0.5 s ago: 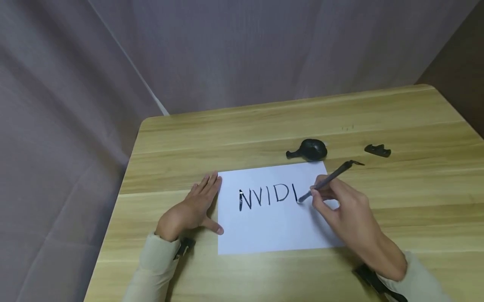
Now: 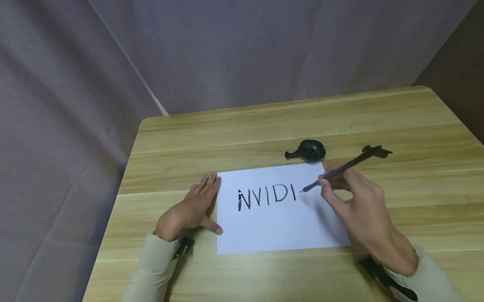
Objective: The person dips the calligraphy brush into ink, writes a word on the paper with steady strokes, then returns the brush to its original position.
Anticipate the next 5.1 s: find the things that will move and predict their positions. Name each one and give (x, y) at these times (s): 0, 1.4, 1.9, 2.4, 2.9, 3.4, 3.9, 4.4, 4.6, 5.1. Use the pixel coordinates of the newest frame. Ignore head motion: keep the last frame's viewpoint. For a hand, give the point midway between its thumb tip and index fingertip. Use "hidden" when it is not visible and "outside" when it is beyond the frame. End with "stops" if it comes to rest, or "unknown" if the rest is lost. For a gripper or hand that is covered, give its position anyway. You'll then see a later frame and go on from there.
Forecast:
dark calligraphy brush: (335, 172) (333, 164) (332, 180) (340, 171) (334, 165) (338, 168) (340, 180) (350, 191) (357, 186) (354, 169)
right hand: (330, 178) (329, 169) (327, 186) (333, 177) (330, 170) (331, 173) (334, 183) (343, 192) (344, 187) (343, 176)

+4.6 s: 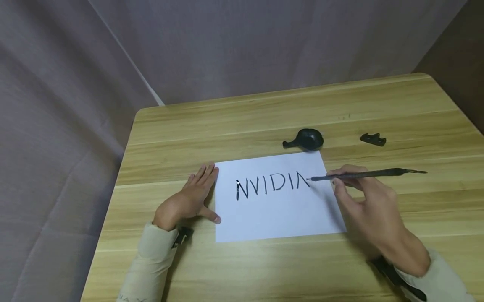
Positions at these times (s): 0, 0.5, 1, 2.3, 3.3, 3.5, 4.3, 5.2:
dark calligraphy brush: (355, 175) (352, 159) (352, 152) (383, 148) (400, 168) (397, 168) (399, 187) (367, 169)
right hand: (341, 176) (340, 165) (344, 160) (369, 150) (389, 161) (391, 164) (395, 171) (381, 165)

